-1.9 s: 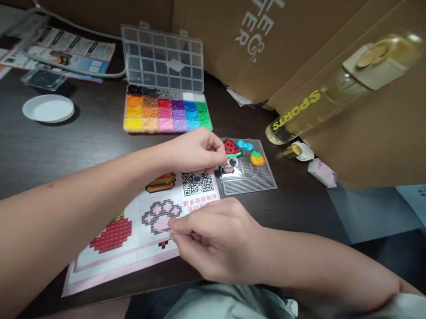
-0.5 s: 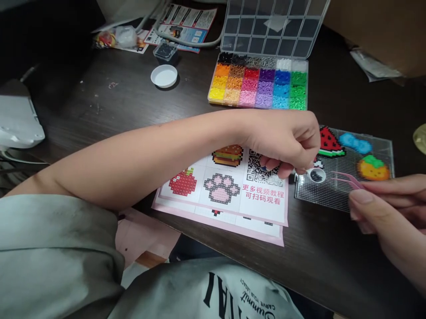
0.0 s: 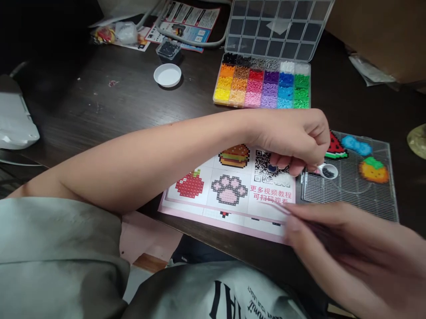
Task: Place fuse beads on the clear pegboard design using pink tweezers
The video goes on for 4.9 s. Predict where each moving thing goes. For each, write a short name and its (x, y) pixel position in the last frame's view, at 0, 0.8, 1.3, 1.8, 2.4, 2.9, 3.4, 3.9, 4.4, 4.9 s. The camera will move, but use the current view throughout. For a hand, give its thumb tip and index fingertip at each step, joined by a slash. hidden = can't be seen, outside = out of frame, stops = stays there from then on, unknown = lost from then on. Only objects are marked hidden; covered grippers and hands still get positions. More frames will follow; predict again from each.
pink tweezers: (303, 221) (256, 196) (254, 196) (254, 199) (315, 233) (389, 202) (354, 191) stops
small white scoop with black beads: (326, 170) (320, 172) (320, 173) (322, 173) (323, 170) (322, 175) (318, 175) (315, 178) (312, 181) (313, 182)
left hand: (317, 164)/(310, 171) (308, 160)/(304, 175) (312, 162)/(301, 173) (311, 164)/(301, 170) (311, 171)/(303, 170) (307, 173)/(302, 176) (297, 164)/(301, 170) (294, 167)/(295, 173) (289, 170)/(293, 176) (287, 171)/(294, 173)
right hand: (295, 215)/(289, 211) (246, 189)/(239, 193) (244, 190)/(236, 196) (244, 193)/(236, 198) (306, 223)/(318, 228) (368, 202)/(389, 205) (339, 192)/(338, 192) (339, 190)/(333, 189) (334, 190)/(330, 191) (333, 189)/(329, 191)

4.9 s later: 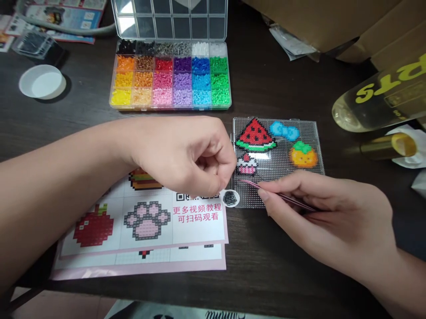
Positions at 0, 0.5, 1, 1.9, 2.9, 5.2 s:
pink tweezers: (280, 195) (279, 193) (282, 217) (277, 196) (278, 199) (280, 202)
left hand: (207, 186)/(203, 195) (209, 187)/(206, 198) (208, 188)/(203, 199) (211, 183)/(204, 197) (212, 181)/(204, 194) (215, 179)/(205, 197)
right hand: (264, 192)/(258, 197) (263, 192)/(257, 196) (277, 214)/(281, 232) (264, 192)/(263, 199) (265, 194)/(263, 202) (261, 201)/(264, 192)

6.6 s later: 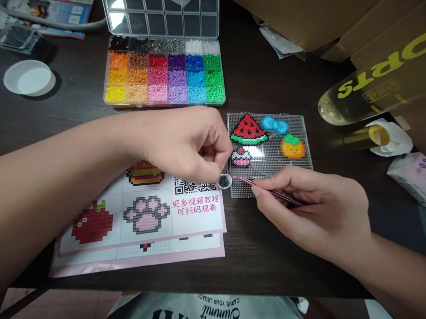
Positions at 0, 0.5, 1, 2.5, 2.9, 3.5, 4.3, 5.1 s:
pink tweezers: (270, 191) (267, 195) (264, 196) (267, 191) (268, 191) (271, 194) (264, 200) (265, 201)
left hand: (206, 168)/(211, 190) (202, 168)/(206, 186) (206, 169)/(207, 186) (200, 171)/(203, 184) (201, 172)/(202, 186) (202, 171)/(206, 186) (206, 170)/(209, 189) (210, 172)/(209, 190)
right hand: (259, 189)/(258, 200) (257, 194)/(256, 203) (253, 194)/(254, 207) (257, 191)/(253, 198) (259, 190)/(257, 199) (258, 192)/(258, 199) (254, 195)/(252, 208) (258, 198)/(256, 208)

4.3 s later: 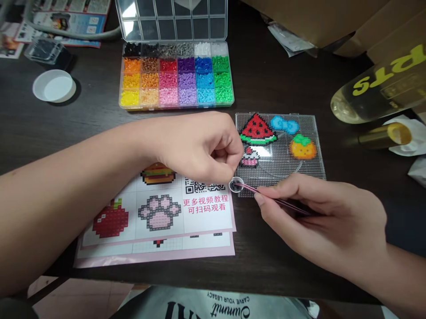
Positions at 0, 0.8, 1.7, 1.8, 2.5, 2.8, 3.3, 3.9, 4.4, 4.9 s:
pink tweezers: (274, 199) (275, 201) (277, 203) (276, 203) (282, 203) (281, 197) stops
small white scoop with black beads: (236, 184) (234, 185) (233, 185) (234, 184) (232, 186) (232, 185) (232, 186) (228, 189) (232, 187) (231, 188)
left hand: (216, 169)/(219, 188) (219, 172)/(219, 189) (217, 172)/(217, 189) (219, 171)/(217, 188) (214, 172)/(214, 186) (213, 172)/(212, 186) (218, 173)/(213, 186) (222, 176)/(213, 186) (219, 174)/(210, 185) (219, 173)/(212, 186)
right hand: (264, 194)/(262, 207) (268, 198)/(267, 208) (268, 200)/(268, 214) (267, 199)/(266, 211) (273, 198)/(274, 214) (269, 193)/(268, 206) (266, 192)/(263, 201) (264, 197)/(266, 196) (267, 193)/(265, 202) (266, 192)/(264, 202)

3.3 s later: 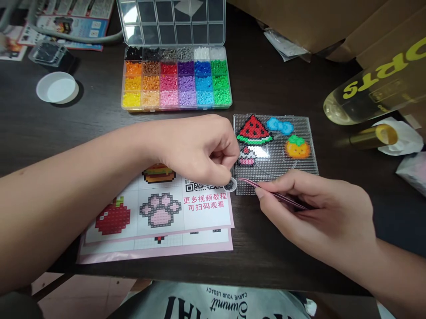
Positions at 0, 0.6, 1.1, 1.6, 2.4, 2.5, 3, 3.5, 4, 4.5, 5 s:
pink tweezers: (274, 194) (272, 194) (275, 195) (273, 193) (271, 200) (269, 199) (267, 199) (276, 197) (269, 200) (275, 200) (273, 195)
right hand: (262, 190)/(259, 198) (260, 194)/(262, 194) (263, 191)/(261, 199) (262, 190)/(260, 199) (259, 196)/(258, 204) (258, 195)/(257, 203) (257, 195)/(254, 206) (264, 193)/(264, 203) (258, 197)/(256, 207) (262, 195)/(262, 204) (262, 191)/(260, 196)

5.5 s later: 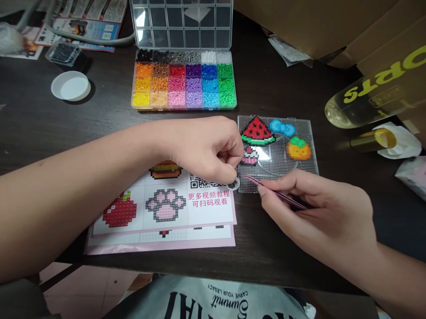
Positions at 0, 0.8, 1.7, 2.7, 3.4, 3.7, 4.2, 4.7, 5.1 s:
pink tweezers: (277, 192) (279, 196) (272, 200) (271, 200) (272, 200) (274, 199) (277, 193) stops
right hand: (265, 190)/(261, 194) (264, 195)/(267, 190) (263, 196)/(262, 206) (262, 194)/(258, 203) (261, 194)/(258, 205) (266, 195)/(264, 206) (266, 189)/(263, 196) (268, 191)/(265, 198) (268, 192)/(267, 196)

